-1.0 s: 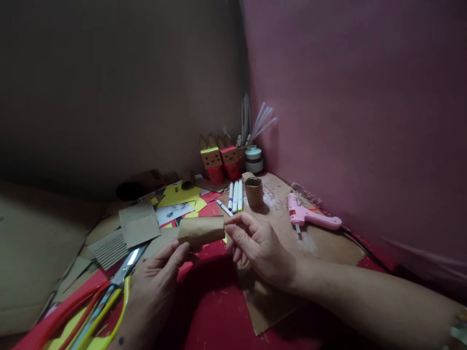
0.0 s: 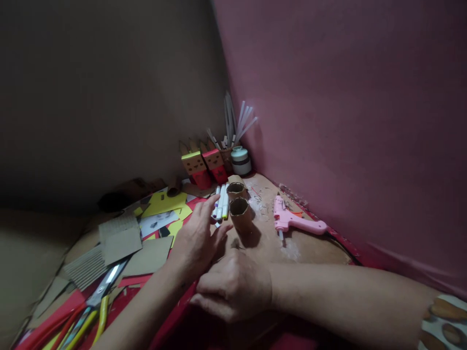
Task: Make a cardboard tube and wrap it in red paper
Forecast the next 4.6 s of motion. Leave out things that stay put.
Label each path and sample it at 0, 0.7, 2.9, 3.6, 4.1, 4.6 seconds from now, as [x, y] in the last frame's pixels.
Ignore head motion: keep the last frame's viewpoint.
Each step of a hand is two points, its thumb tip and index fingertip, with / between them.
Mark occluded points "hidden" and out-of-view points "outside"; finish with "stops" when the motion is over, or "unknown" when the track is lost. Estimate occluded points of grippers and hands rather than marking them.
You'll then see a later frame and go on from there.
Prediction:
scissors with red and yellow handles: [86, 311] [86, 311] outside outside stops
flat rectangular cardboard piece: [148, 258] [148, 258] [89, 307] [133, 282] [143, 306] [143, 306]
small brown cardboard scrap: hidden hidden [32, 328] [68, 277] [61, 279] [75, 276]
left hand: [228, 223]/[223, 198] [78, 276]/[73, 267] [83, 331]/[99, 314] [45, 308]/[72, 286] [46, 304]/[48, 279] [65, 304]/[73, 282]
right hand: [193, 305]/[214, 299] [196, 308]/[204, 320] [143, 293]/[131, 273] [161, 273]/[162, 267] [155, 257]/[161, 260] [155, 248]/[154, 249]

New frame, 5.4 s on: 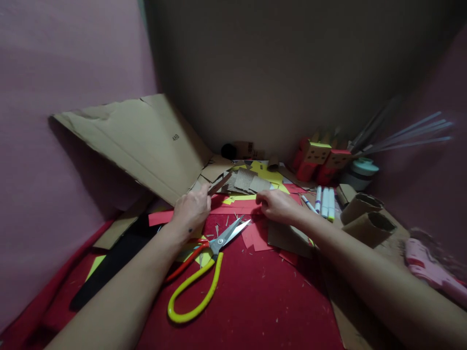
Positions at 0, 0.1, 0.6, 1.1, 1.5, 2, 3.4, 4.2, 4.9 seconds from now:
small brown cardboard scrap: [219, 184] [218, 183] [218, 184] [219, 183] [219, 184] [218, 184] [229, 185] stops
yellow paper strip: [239, 198] [239, 198] [239, 198] [239, 198] [239, 198] [238, 197] [240, 189] [232, 191] [235, 194]
left hand: [207, 196]/[209, 188] [207, 196]/[209, 188] [206, 196]/[209, 190] [208, 196]/[210, 190] [207, 197]/[209, 190] [207, 196]/[209, 190] [221, 197]/[229, 183] [216, 198]/[227, 188] [210, 204]/[224, 188]
right hand: [265, 206]/[259, 208] [263, 202]/[257, 202] [263, 205]/[260, 210] [264, 205]/[262, 212] [261, 202]/[257, 205] [261, 194]/[255, 198] [256, 195]/[256, 195] [264, 180]/[265, 181] [267, 197]/[266, 192]

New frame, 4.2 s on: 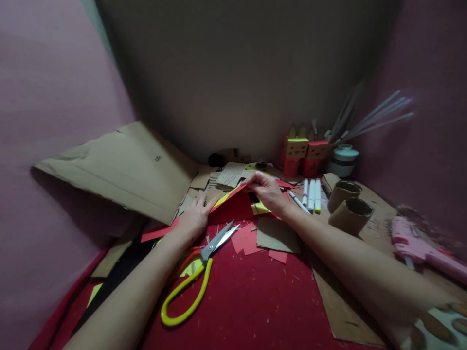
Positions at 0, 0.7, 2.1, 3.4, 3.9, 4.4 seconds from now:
large red paper sheet: [233, 205] [235, 207] [233, 208] [222, 173] [222, 61] [252, 220]
scissors with red and yellow handles: [197, 263] [197, 263] [197, 263] [197, 263] [183, 259] [170, 256]
small brown cardboard scrap: [214, 195] [214, 193] [201, 197] hidden hidden hidden
yellow paper strip: [223, 199] [228, 201] [220, 189] hidden [225, 176] [194, 188]
left hand: [207, 209]/[217, 197] [202, 216]/[214, 197] [202, 207]/[199, 193] [197, 196]/[195, 190] unknown
right hand: [246, 185]/[247, 186] [255, 200]/[253, 195] [252, 207]/[242, 203] [260, 139]/[268, 144] unknown

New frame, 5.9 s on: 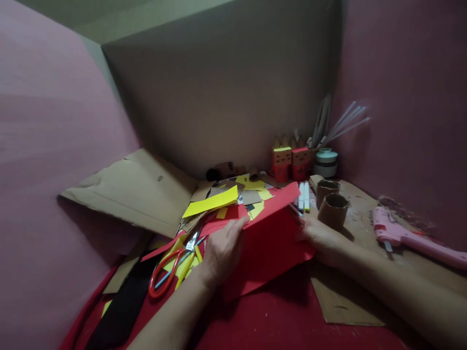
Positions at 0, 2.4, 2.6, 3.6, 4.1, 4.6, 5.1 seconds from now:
brown cardboard tube: [333, 212] [333, 212] [333, 212] [332, 207] [279, 203] [264, 212] [266, 214]
large red paper sheet: [263, 238] [240, 203] [248, 211] [236, 210] [228, 205] [227, 206] [225, 218]
left hand: [243, 234]/[247, 219] [230, 223]/[230, 224] [257, 233]/[256, 255] [251, 235]/[256, 243] [254, 234]/[262, 234] [253, 233]/[261, 230] [265, 243]/[259, 227]
right hand: [289, 239]/[275, 222] [283, 236]/[282, 235] [281, 237]/[279, 233] [344, 212]/[340, 214] [294, 203]/[292, 203] [275, 219]/[276, 218] [278, 220]/[279, 219]

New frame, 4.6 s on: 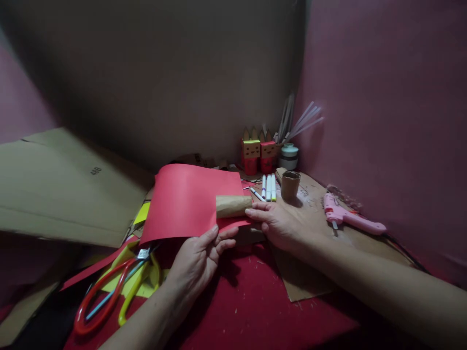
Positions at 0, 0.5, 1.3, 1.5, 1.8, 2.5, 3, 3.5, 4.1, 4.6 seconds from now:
brown cardboard tube: [233, 206] [235, 208] [234, 212] [228, 215] [231, 215] [235, 221] [241, 223] [237, 220] [239, 220] [242, 221]
large red paper sheet: [191, 202] [188, 216] [198, 210] [197, 209] [201, 208] [207, 210] [209, 211] stops
left hand: [221, 230]/[230, 226] [234, 238]/[228, 222] [232, 227]/[230, 218] [227, 227]/[230, 221] [231, 227]/[232, 220] [232, 236]/[231, 244] [240, 236]/[239, 250] [239, 235]/[237, 240] [240, 237]/[238, 241] [241, 239]/[240, 248]
right hand: [244, 213]/[245, 212] [248, 213]/[248, 212] [248, 219]/[247, 219] [249, 223]/[243, 216] [253, 207]/[251, 207] [253, 210]/[256, 207] [258, 197]/[252, 200] [258, 195]/[243, 203] [262, 212]/[262, 210] [250, 221]/[241, 208]

